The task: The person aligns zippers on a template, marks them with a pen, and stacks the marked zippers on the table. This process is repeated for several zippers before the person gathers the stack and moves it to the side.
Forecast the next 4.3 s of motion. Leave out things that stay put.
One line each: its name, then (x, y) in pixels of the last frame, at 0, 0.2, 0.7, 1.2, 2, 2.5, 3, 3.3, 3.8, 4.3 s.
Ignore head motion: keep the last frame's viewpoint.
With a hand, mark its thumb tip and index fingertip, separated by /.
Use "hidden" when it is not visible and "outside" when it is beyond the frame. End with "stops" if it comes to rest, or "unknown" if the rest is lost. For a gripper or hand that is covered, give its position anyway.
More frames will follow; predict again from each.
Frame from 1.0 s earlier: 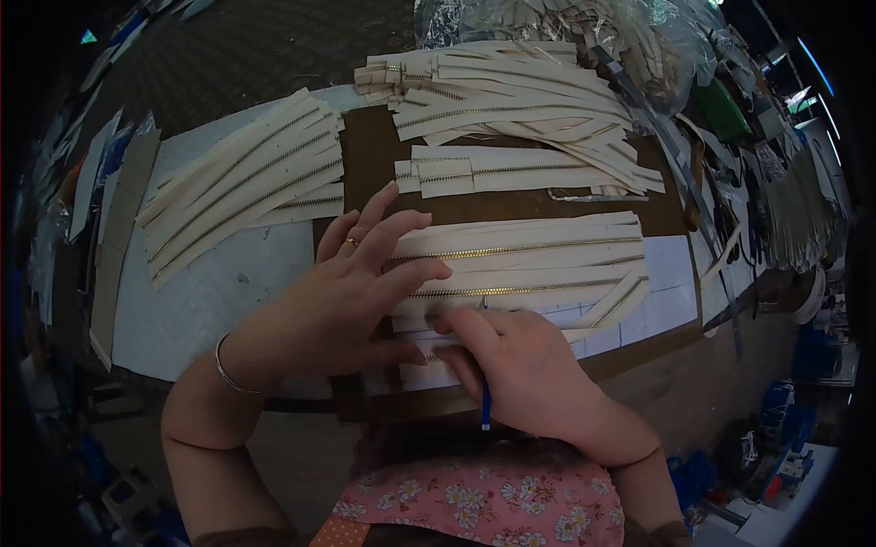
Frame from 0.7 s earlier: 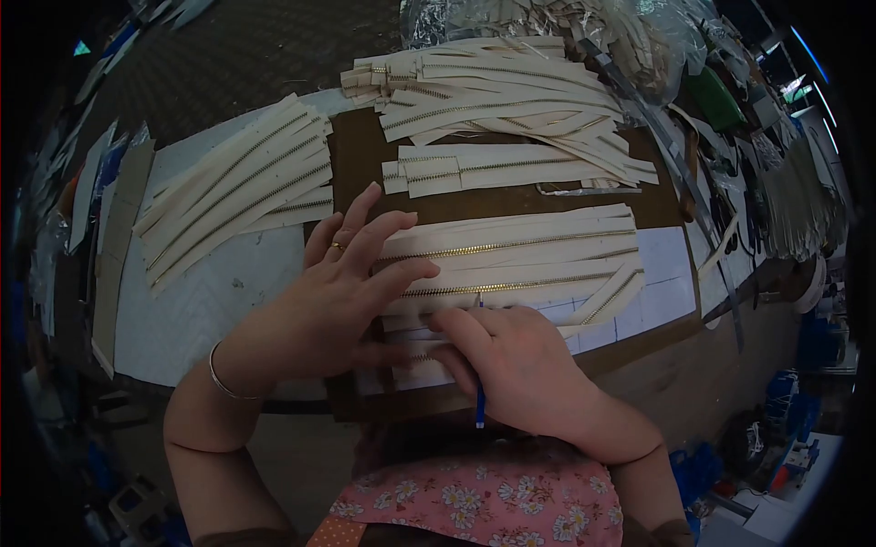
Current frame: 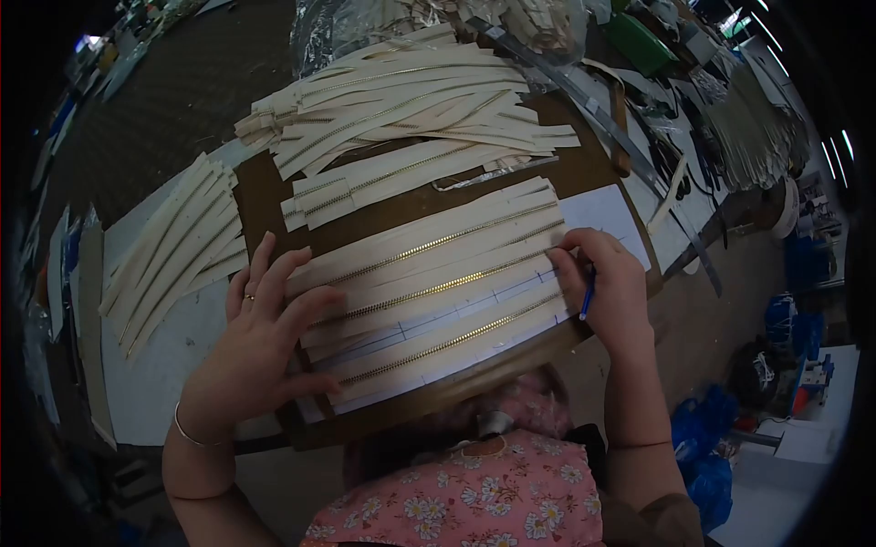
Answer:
blue pen: (587, 294) (640, 282) (615, 278) (604, 282) (605, 292) (603, 293) (630, 316) (611, 308) (605, 250) (649, 267)
bunch of cream zippers with gold teeth: (435, 290) (445, 284) (445, 284) (445, 284) (445, 284) (445, 284) (451, 283) (447, 273) (442, 258) (448, 248)
left hand: (333, 390)/(335, 304) (333, 389)/(334, 303) (325, 394)/(325, 304) (335, 391)/(330, 302) (335, 391)/(329, 302) (334, 389)/(330, 302) (325, 385)/(322, 358) (311, 352)/(305, 353) (311, 329)/(310, 300) (312, 311)/(335, 246)
right hand: (560, 253)/(568, 244) (605, 241)/(607, 243) (584, 243)/(568, 277) (561, 250)/(556, 267) (569, 264)/(569, 299) (565, 267)/(562, 293) (607, 277)/(605, 265) (579, 289)/(587, 277) (569, 233)/(580, 224) (631, 227)/(619, 231)

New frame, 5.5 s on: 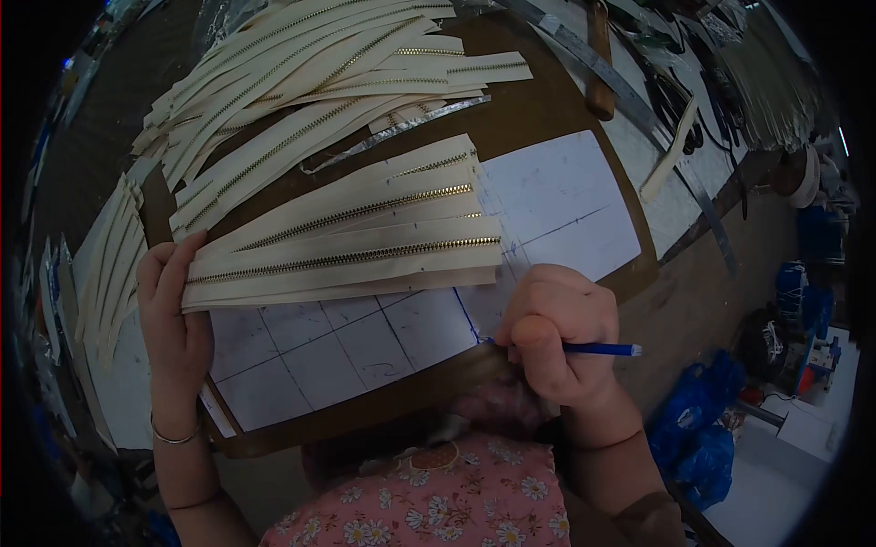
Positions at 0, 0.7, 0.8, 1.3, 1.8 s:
blue pen: (572, 347) (570, 347) (571, 346) (623, 306) (631, 278)
bunch of cream zippers with gold teeth: (349, 232) (349, 231) (349, 231) (350, 233) (147, 206)
right hand: (477, 335)/(512, 336) (483, 330)/(515, 336) (485, 330)/(517, 338) (631, 270)/(577, 300) (644, 235)/(600, 253)

